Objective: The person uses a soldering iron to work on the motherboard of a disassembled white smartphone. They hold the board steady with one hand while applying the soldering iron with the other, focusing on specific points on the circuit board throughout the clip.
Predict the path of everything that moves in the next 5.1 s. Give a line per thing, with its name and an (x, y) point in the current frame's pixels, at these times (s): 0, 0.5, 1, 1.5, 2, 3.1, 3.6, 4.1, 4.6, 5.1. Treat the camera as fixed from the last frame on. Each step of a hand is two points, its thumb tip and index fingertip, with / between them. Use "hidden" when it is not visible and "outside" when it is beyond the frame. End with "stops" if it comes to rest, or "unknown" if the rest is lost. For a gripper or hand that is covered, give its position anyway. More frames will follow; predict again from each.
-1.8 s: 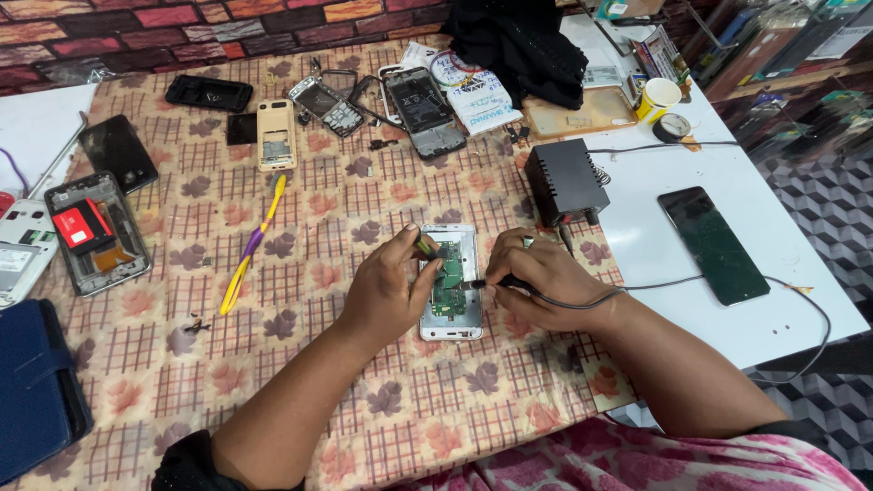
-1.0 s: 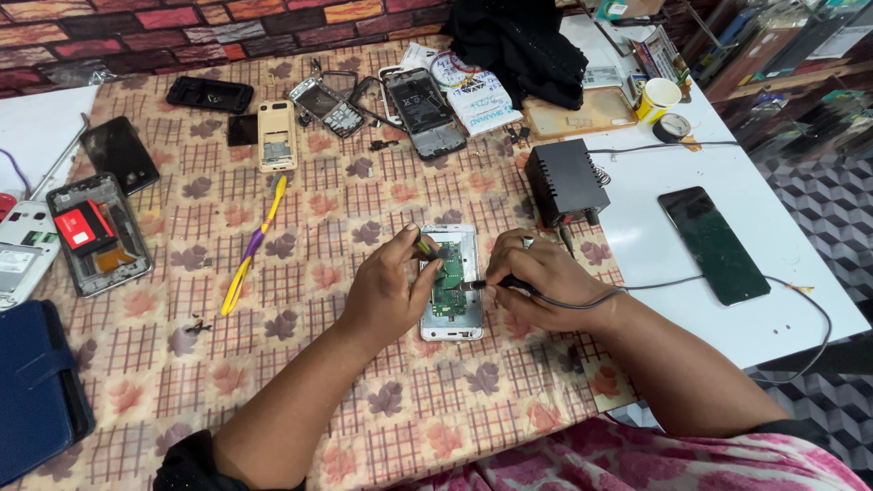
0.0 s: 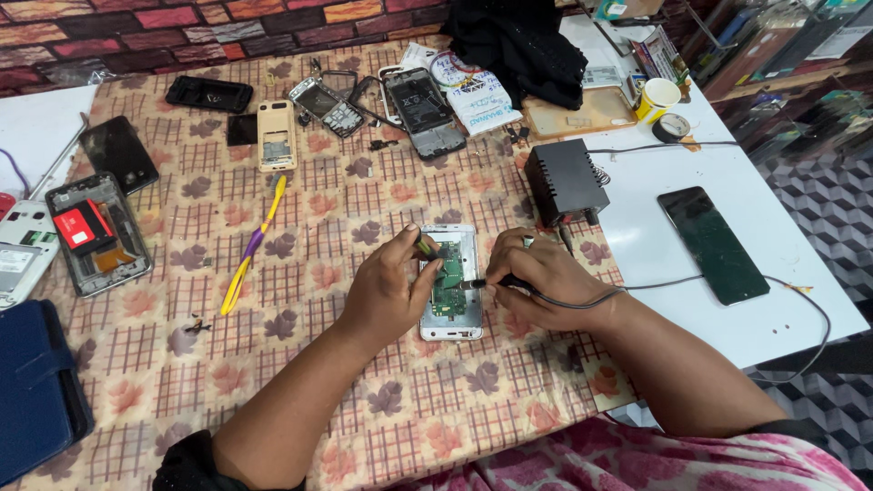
black corded soldering iron: (503, 281) (504, 281) (503, 283) (513, 276) (520, 274) (506, 311) (505, 312) (501, 310) (504, 317) (517, 310)
left hand: (436, 266)/(414, 231) (437, 265)/(413, 230) (437, 266)/(413, 230) (436, 267)/(414, 234) (434, 266)/(412, 234) (431, 269)/(410, 239) (422, 277)/(397, 243) (422, 281)/(398, 245) (425, 282)/(398, 245) (430, 271)/(403, 242)
right hand: (499, 294)/(499, 275) (496, 294)/(499, 278) (498, 297)/(498, 281) (510, 289)/(509, 276) (515, 285)/(519, 275) (495, 320)/(506, 309) (499, 325)/(500, 313) (495, 323)/(497, 309) (493, 325)/(501, 315) (506, 315)/(517, 306)

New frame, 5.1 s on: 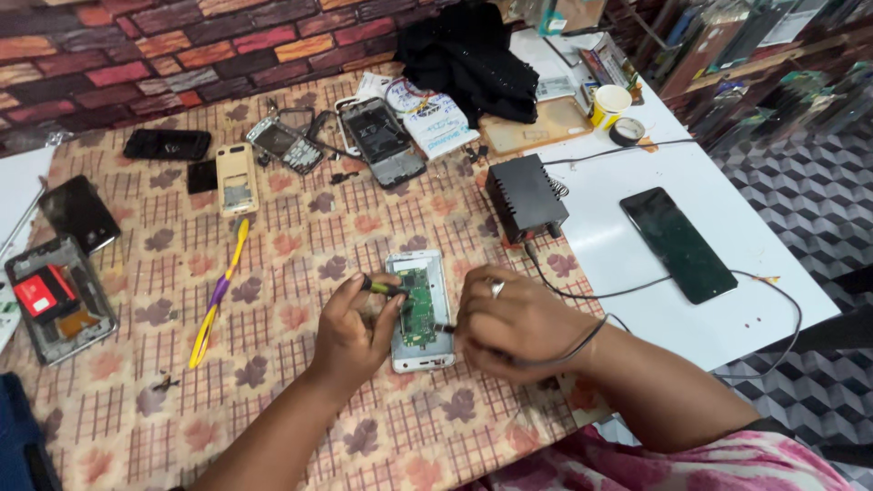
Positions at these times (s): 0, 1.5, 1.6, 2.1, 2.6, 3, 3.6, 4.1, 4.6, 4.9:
black corded soldering iron: (475, 341) (481, 309) (478, 312) (474, 316) (474, 314) (474, 312) (472, 316) stops
left hand: (396, 303)/(361, 280) (399, 292)/(365, 255) (398, 293)/(364, 255) (402, 295)/(380, 266) (404, 296)/(383, 270) (405, 299)/(371, 264) (405, 302)/(374, 273) (405, 301)/(371, 275) (406, 301)/(373, 275) (404, 301)/(380, 270)
right hand: (465, 346)/(473, 338) (479, 326)/(480, 308) (476, 327)/(478, 310) (474, 327)/(475, 313) (469, 325)/(475, 311) (470, 323)/(475, 308) (469, 327)/(470, 315) (472, 329)/(476, 318) stops

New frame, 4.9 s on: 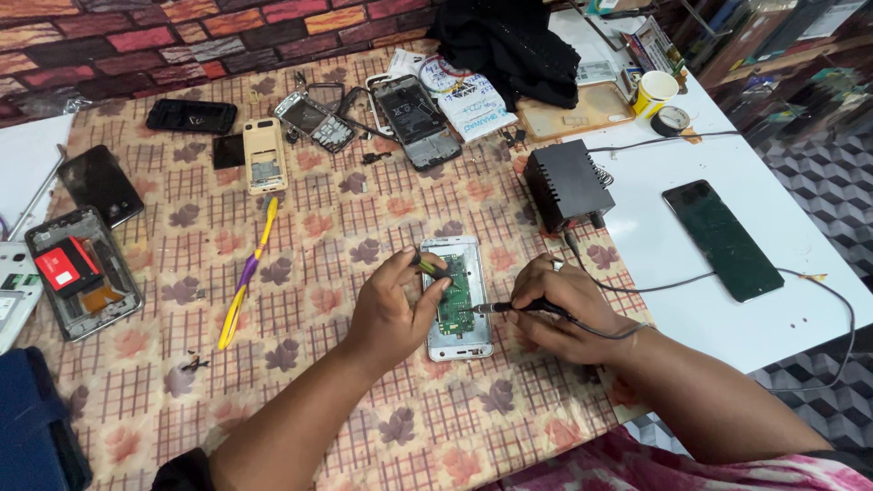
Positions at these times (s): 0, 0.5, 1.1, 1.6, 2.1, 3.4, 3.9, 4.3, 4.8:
left hand: (443, 285)/(420, 251) (445, 287)/(421, 258) (441, 285)/(411, 246) (439, 285)/(414, 247) (438, 284)/(405, 243) stops

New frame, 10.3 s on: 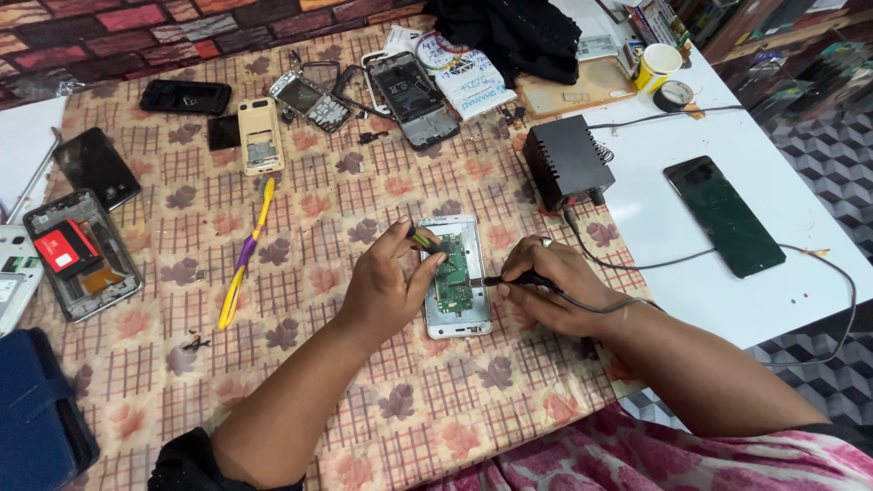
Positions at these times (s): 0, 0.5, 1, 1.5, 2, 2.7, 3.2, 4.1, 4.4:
right hand: (508, 290)/(512, 275) (507, 290)/(513, 276) (507, 289)/(513, 276) (510, 289)/(513, 273) (507, 290)/(511, 274) (525, 280)/(514, 271) (521, 267)/(518, 268) (514, 283)/(518, 276) (512, 287)/(516, 275)

